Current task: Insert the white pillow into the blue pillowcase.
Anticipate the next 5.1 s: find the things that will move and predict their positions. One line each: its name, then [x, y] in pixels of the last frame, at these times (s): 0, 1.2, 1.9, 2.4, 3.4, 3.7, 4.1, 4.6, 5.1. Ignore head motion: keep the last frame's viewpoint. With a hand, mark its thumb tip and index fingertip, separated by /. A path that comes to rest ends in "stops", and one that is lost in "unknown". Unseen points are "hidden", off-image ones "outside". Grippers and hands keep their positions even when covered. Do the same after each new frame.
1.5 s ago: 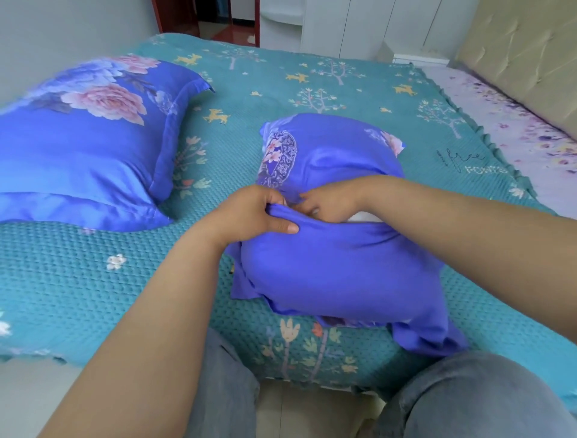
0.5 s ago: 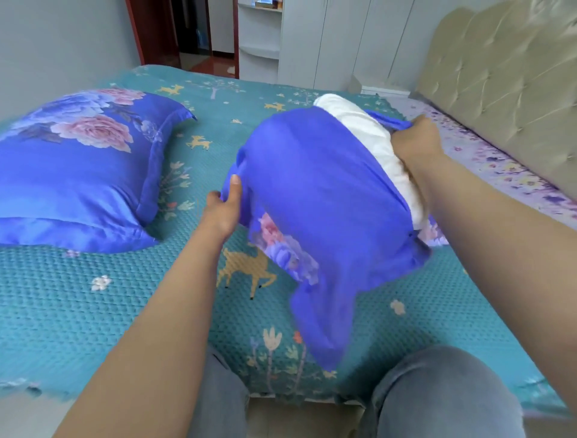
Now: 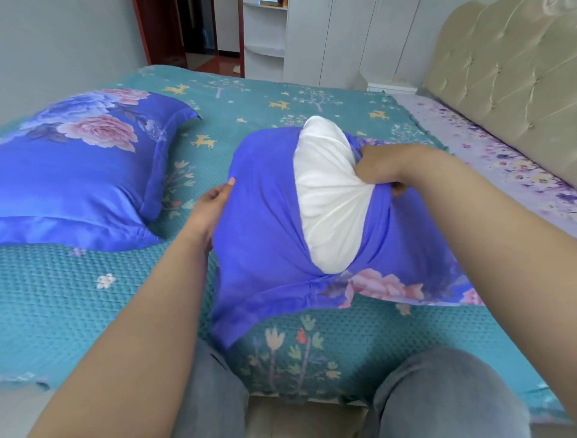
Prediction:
blue floral pillowcase: [379, 235] [360, 232] [353, 238] [371, 242] [370, 231] [368, 233] [369, 236] [364, 230] [367, 230]
white pillow: [329, 199] [300, 210] [314, 232] [313, 266] [318, 280] [309, 282] [308, 297] [302, 280] [303, 273]
left hand: [237, 182]/[244, 192] [229, 187]/[227, 202] [235, 178]/[236, 185] [235, 172]/[229, 181] [262, 177]/[258, 185] [246, 163]/[249, 175] [270, 204]/[241, 207] [249, 172]/[262, 202] [248, 188]/[248, 196]
right hand: [366, 171]/[367, 180] [283, 255]/[272, 232] [284, 172]/[288, 159] [298, 213]/[286, 203] [296, 173]/[274, 177] [268, 168]/[253, 178] [243, 248]/[267, 218] [278, 240]/[266, 204] [276, 239]/[264, 206]

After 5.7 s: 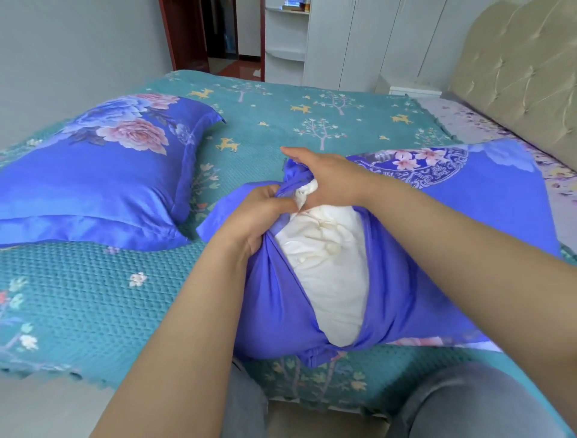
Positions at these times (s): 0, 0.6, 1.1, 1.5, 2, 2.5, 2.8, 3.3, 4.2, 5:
blue floral pillowcase: [397, 257] [391, 259] [390, 265] [393, 261] [384, 269] [385, 261] [379, 253] [390, 254] [398, 255] [391, 254]
white pillow: [332, 266] [317, 263] [320, 267] [325, 268] [326, 274] [334, 275] [338, 269] [325, 275] [324, 219] hidden
left hand: [303, 211]/[304, 203] [254, 197]/[249, 185] [273, 198]/[278, 193] [285, 200]/[291, 207] [256, 173]/[256, 173] [236, 183]/[237, 202] [229, 192]/[221, 202] [309, 242]/[285, 253] [303, 215]/[311, 231] [238, 237]/[237, 249]
right hand: [295, 209]/[284, 146] [298, 199]/[311, 193] [289, 181]/[297, 177] [300, 193]/[278, 165] [290, 187]/[291, 187] [331, 184]/[322, 177] [352, 180]/[343, 177] [320, 275]/[303, 242] [297, 272]/[319, 264] [328, 230]/[336, 220]

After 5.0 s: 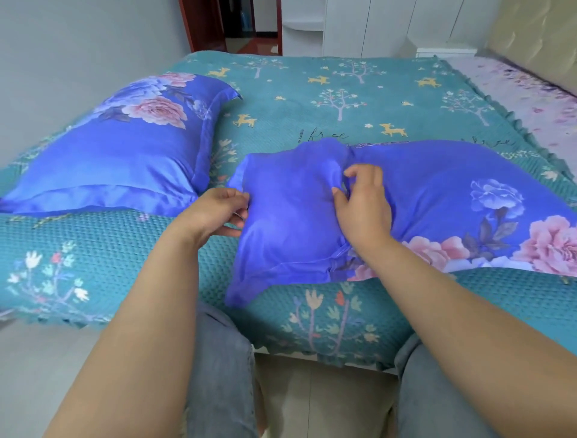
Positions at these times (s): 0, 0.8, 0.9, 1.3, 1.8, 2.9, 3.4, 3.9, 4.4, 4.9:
blue floral pillowcase: [401, 208] [379, 207] [376, 208] [387, 211] [395, 207] [390, 207] [394, 212] [396, 212] [420, 207] [418, 198]
white pillow: hidden hidden [339, 201] [335, 213] hidden [335, 203] [331, 217] [332, 207] hidden hidden
left hand: [252, 197]/[251, 208] [237, 213]/[232, 222] [240, 199]/[235, 211] [267, 210]/[276, 221] [277, 224]/[283, 215] [227, 210]/[221, 227] [291, 216]/[281, 225] [260, 233]/[256, 232] [282, 227]/[252, 201] [268, 193]/[263, 178]
right hand: [338, 188]/[346, 178] [279, 210]/[286, 214] [266, 226]/[278, 231] [281, 232]/[291, 240] [318, 201]/[326, 202] [283, 223]/[294, 207] [299, 233]/[307, 251] [311, 224]/[329, 233] [380, 177]/[393, 197] [386, 198]/[381, 208]

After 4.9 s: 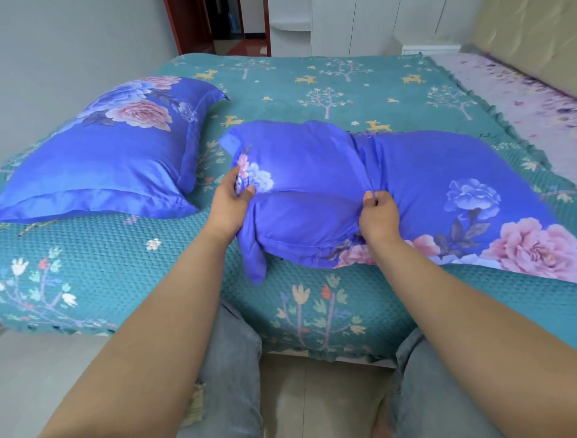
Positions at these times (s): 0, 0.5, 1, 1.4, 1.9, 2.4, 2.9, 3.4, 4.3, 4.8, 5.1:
blue floral pillowcase: [397, 191] [394, 194] [367, 192] [365, 194] [362, 193] [366, 197] [379, 197] [388, 195] [395, 194] [396, 195] [399, 199]
left hand: [252, 192]/[247, 177] [249, 180]/[235, 183] [218, 181]/[217, 189] [253, 213]/[232, 215] [213, 202]/[216, 216] [253, 185]/[251, 191] [273, 169]/[281, 167] [305, 195]/[306, 172] [327, 211]/[328, 181] [315, 198]/[321, 187] [303, 192]/[314, 186]
right hand: [367, 193]/[363, 202] [335, 186]/[342, 169] [260, 214]/[260, 185] [270, 202]/[272, 203] [290, 171]/[308, 187] [285, 242]/[290, 227] [283, 223]/[296, 225] [320, 195]/[328, 200] [349, 210]/[335, 202] [347, 200]/[356, 207] [331, 216]/[352, 205]

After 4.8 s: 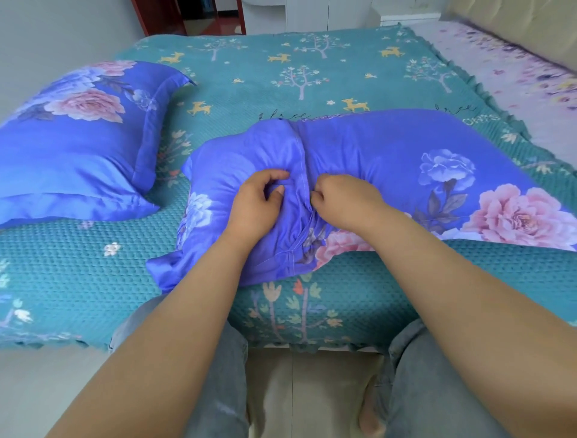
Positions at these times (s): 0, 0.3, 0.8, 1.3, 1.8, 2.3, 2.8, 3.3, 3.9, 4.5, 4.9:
blue floral pillowcase: [365, 179] [369, 183] [371, 183] [364, 180] [360, 183] [372, 182] [364, 194] [365, 189] [361, 188] [345, 188] [348, 192]
left hand: [279, 187]/[285, 175] [266, 182]/[278, 175] [303, 219]/[315, 206] [302, 227]/[310, 202] [269, 194]/[282, 198] [293, 156]/[277, 171] [302, 234]/[283, 245] [262, 122]/[253, 125] [240, 139]/[244, 138] [261, 206]/[271, 204] [283, 211]/[280, 197]
right hand: [312, 188]/[324, 195] [298, 206]/[322, 192] [302, 177]/[318, 189] [305, 175]/[318, 195] [263, 188]/[277, 203] [297, 178]/[296, 187] [295, 159]/[301, 150] [317, 116]/[316, 125] [257, 180]/[255, 170] [277, 177]/[274, 165] [294, 207]/[293, 209]

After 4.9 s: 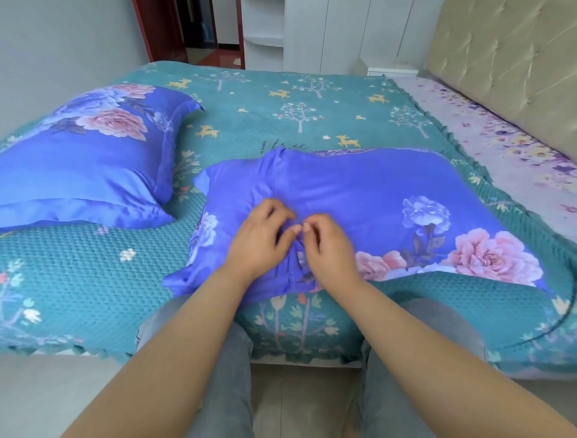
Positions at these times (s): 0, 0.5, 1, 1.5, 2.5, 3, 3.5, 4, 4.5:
blue floral pillowcase: [352, 215] [355, 198] [361, 205] [368, 230] [360, 238] [363, 228] [270, 138] [237, 155] [244, 154]
left hand: [298, 227]/[293, 216] [269, 236]/[283, 193] [257, 110]/[256, 91] [224, 224]/[207, 217] [266, 193]/[230, 188] [251, 190]/[231, 206] [200, 158]/[194, 155] [244, 195]/[251, 202] [229, 204]/[237, 202]
right hand: [306, 225]/[305, 226] [366, 228]/[357, 204] [367, 85]/[358, 75] [377, 210]/[387, 193] [393, 218]/[413, 206] [341, 214]/[324, 244] [290, 139]/[306, 136] [266, 200]/[296, 176] [301, 193]/[306, 186]

